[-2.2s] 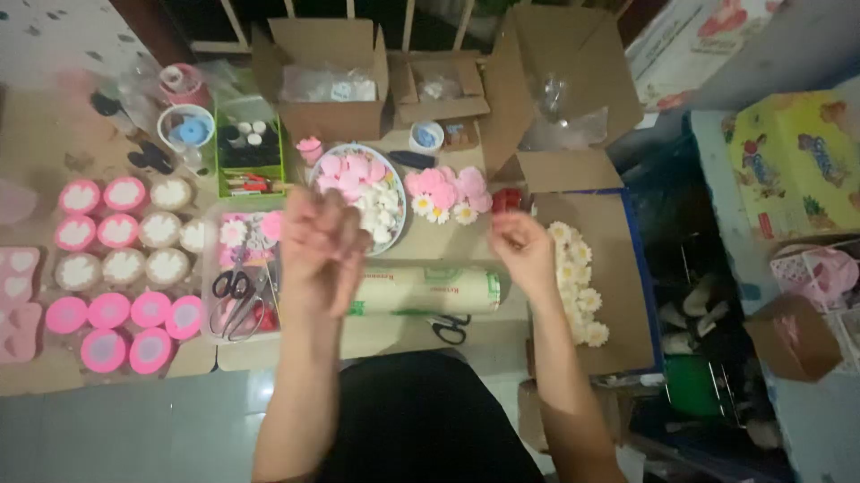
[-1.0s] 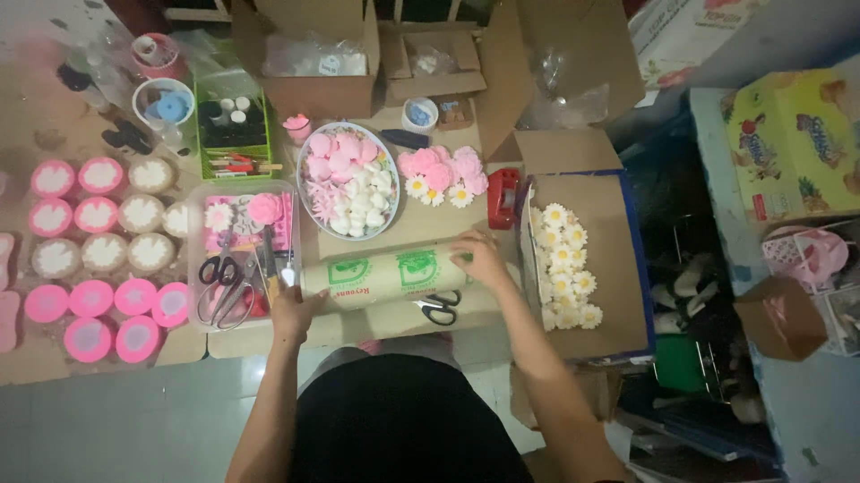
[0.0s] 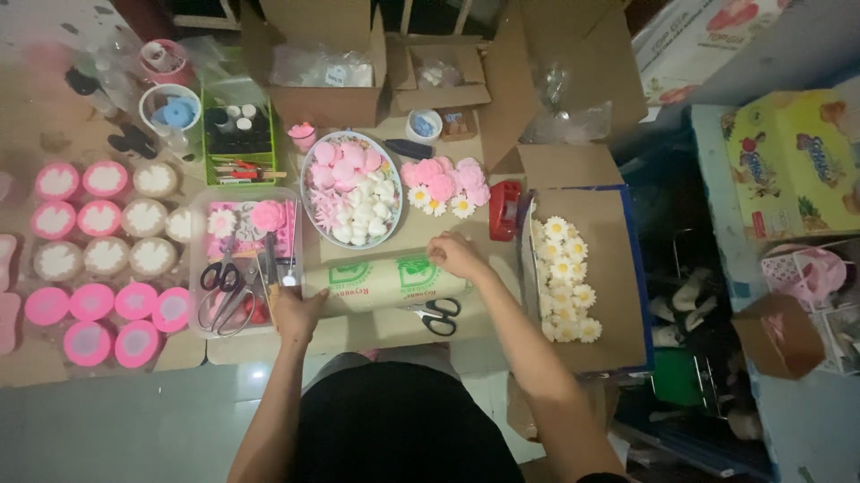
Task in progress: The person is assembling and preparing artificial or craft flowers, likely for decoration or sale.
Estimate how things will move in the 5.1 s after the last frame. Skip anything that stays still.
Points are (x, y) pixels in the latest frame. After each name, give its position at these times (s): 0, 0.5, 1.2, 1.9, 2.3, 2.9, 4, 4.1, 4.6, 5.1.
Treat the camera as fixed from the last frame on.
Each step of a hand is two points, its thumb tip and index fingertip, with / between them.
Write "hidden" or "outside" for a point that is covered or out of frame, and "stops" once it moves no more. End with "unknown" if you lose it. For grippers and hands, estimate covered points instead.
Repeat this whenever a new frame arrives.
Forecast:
white daisy with yellow center: (462, 205) (462, 205) (462, 205) (462, 205) (462, 205) (462, 205) (479, 214) (477, 213) (442, 239) (438, 246)
left hand: (326, 292)/(306, 294) (325, 288)/(303, 290) (442, 257)/(434, 254) (439, 246)/(435, 250) (444, 256)/(440, 260) (444, 251)/(440, 254) (447, 236)/(441, 237) (446, 233)/(442, 233) (441, 227)/(436, 229) (434, 217)/(435, 220)
right hand: (432, 260)/(432, 255) (434, 258)/(433, 258) (466, 256)/(455, 243) (463, 259)/(461, 256) (470, 249)/(468, 259) (453, 251)/(449, 247) (465, 220)/(483, 204) (469, 218)/(481, 205) (452, 228)/(442, 218) (461, 227)/(439, 232)

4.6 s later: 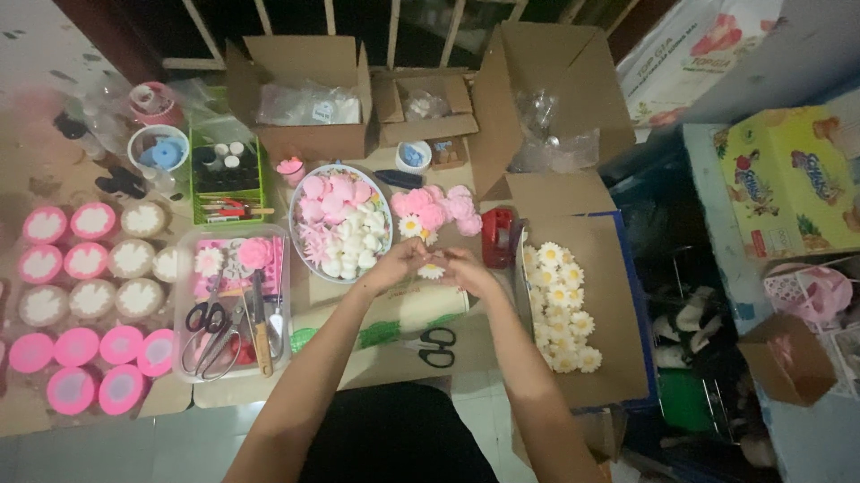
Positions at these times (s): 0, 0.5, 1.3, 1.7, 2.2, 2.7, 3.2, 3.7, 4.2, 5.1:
black-handled scissors: (425, 346) (425, 346) (425, 346) (425, 346) (425, 346) (417, 358) (503, 355) (490, 331) (467, 330) (481, 339)
white daisy with yellow center: (431, 270) (427, 277) (428, 281) (428, 279) (429, 277) (426, 275) (426, 275) (426, 274) (424, 272) (435, 223)
left hand: (429, 259)/(424, 261) (421, 249)/(422, 253) (427, 264)/(429, 262) (417, 268)/(419, 262) (430, 271)/(426, 272) (427, 268)/(422, 266) (426, 269)/(423, 267) (425, 268)/(424, 265) (423, 266)/(423, 261) (426, 219)/(433, 215)
right hand: (441, 259)/(431, 249) (451, 257)/(429, 263) (429, 290)/(423, 266) (429, 287)/(424, 273) (459, 288)/(462, 286) (431, 362)/(432, 348) (510, 392)/(527, 357) (504, 355)/(517, 335) (482, 357)/(494, 341) (467, 360)/(476, 369)

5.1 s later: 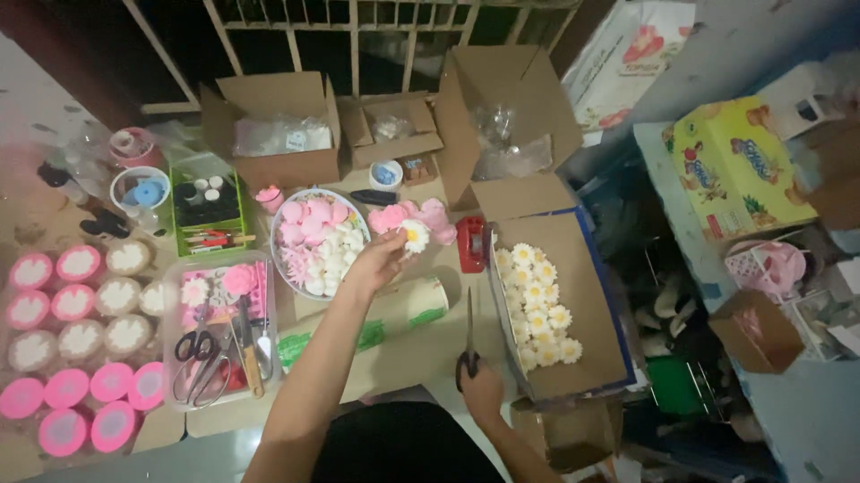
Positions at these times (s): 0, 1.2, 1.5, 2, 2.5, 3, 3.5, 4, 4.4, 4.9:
white daisy with yellow center: (413, 236) (453, 232) (456, 246) (441, 258) (429, 286) (415, 265) (405, 221) (408, 228) (403, 223) (419, 223)
left hand: (403, 233)/(410, 229) (440, 223)/(448, 219) (446, 231)/(456, 230) (431, 242)/(440, 243) (430, 260)/(458, 263) (408, 245)/(425, 238) (398, 219)/(395, 199) (401, 228)/(398, 206) (394, 219)/(395, 198) (411, 222)/(409, 199)
right hand: (459, 364)/(469, 373) (484, 246)/(490, 252) (467, 248)/(470, 242) (447, 253)/(461, 247) (439, 269)/(437, 251) (451, 246)/(434, 234) (445, 233)/(447, 224) (454, 218)/(456, 222) (485, 228)/(470, 219) (457, 222)/(451, 226)

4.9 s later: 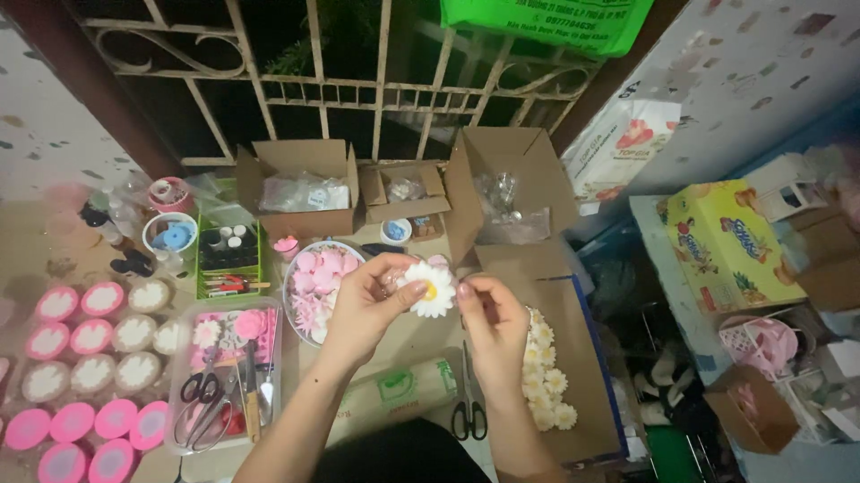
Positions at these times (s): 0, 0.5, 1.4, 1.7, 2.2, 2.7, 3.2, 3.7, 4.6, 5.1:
white daisy with yellow center: (430, 290) (432, 295) (441, 293) (441, 299) (442, 283) (442, 302) (440, 301) (446, 306) (475, 285) (516, 309)
left hand: (423, 289)/(422, 268) (428, 301)/(427, 274) (438, 296)/(437, 273) (447, 309)/(443, 251) (443, 298)/(439, 273) (440, 318)/(442, 291) (433, 311)/(431, 257) (446, 320)/(460, 298) (470, 284)/(474, 271) (513, 310)/(515, 301)
right hand: (464, 290)/(459, 293) (463, 282)/(459, 278) (431, 312)/(427, 308) (452, 298)/(457, 284) (460, 297)/(485, 253) (470, 276)/(473, 273) (456, 288)/(451, 285) (451, 280)/(423, 266) (494, 282)/(486, 273) (533, 307)/(527, 310)

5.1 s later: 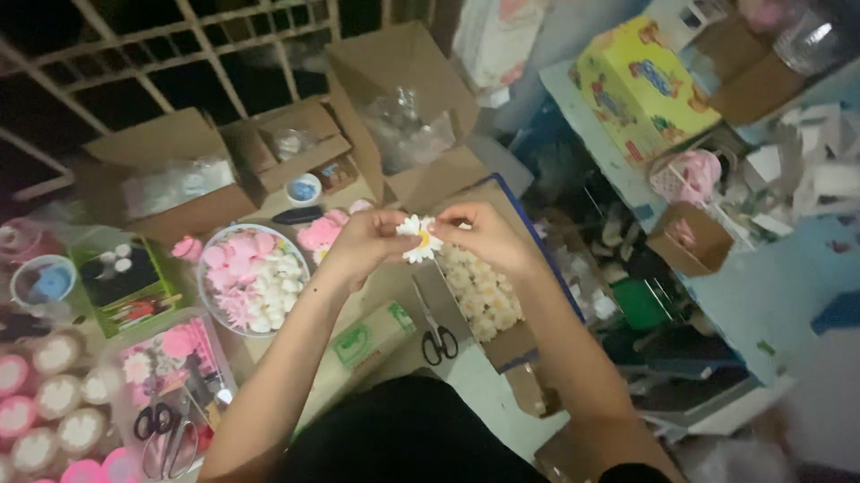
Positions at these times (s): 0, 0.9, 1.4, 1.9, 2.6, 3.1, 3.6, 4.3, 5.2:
roll of plastic wrap with green print: (347, 352) (347, 352) (336, 371) (333, 369) (336, 349) (317, 338) stops
white daisy with yellow center: (421, 239) (522, 246) (470, 265) (461, 258) hidden hidden hidden hidden hidden
left hand: (416, 241)/(418, 230) (211, 348)/(234, 340) (241, 413)/(241, 410) (244, 429)/(242, 431) (235, 385)/(236, 386) (260, 360)/(233, 351) (258, 365)/(231, 353) (310, 331)/(305, 331) (306, 335)/(303, 336)
right hand: (435, 231)/(434, 235) (525, 247)/(529, 241) (470, 264)/(471, 255) (461, 261)/(460, 252) (389, 290)/(390, 283) (307, 332)/(300, 318) (294, 326)/(294, 324) (324, 323)/(314, 315) (321, 317)/(320, 314)

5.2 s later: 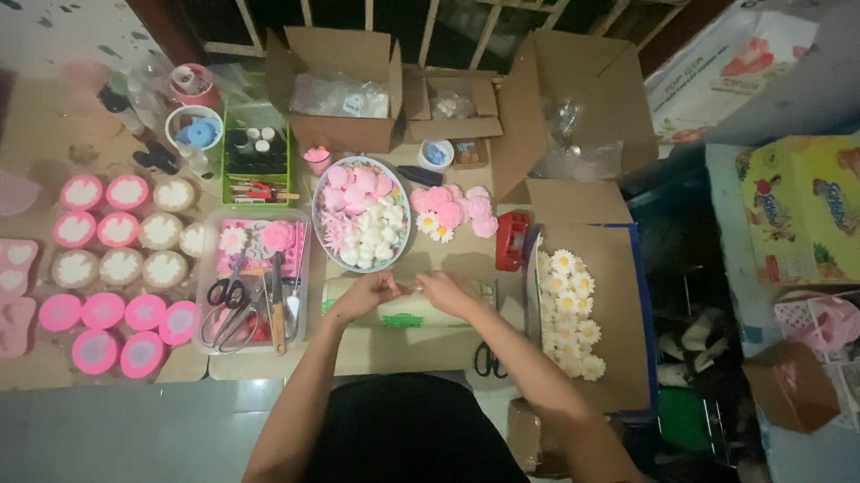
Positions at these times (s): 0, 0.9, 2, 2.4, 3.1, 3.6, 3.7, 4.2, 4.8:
roll of plastic wrap with green print: (410, 302) (401, 284) (399, 295) (408, 306) stops
white daisy with yellow center: (427, 221) (420, 214) (431, 255) (414, 279) (414, 284) stops
left hand: (398, 294)/(395, 293) (416, 290)/(417, 287) (416, 278)/(420, 273) (424, 279)/(422, 276) (424, 267)/(421, 269) (418, 270)/(415, 272) (423, 267)/(419, 270) (426, 277)/(421, 270) (419, 273)/(414, 276)
right hand: (421, 286)/(419, 282) (420, 231)/(414, 212) (428, 250)/(427, 242) (421, 268)/(412, 258) (411, 298)/(407, 270) (413, 300)/(419, 267) (413, 301)/(422, 265) (415, 301)/(410, 272) (411, 297)/(422, 268)

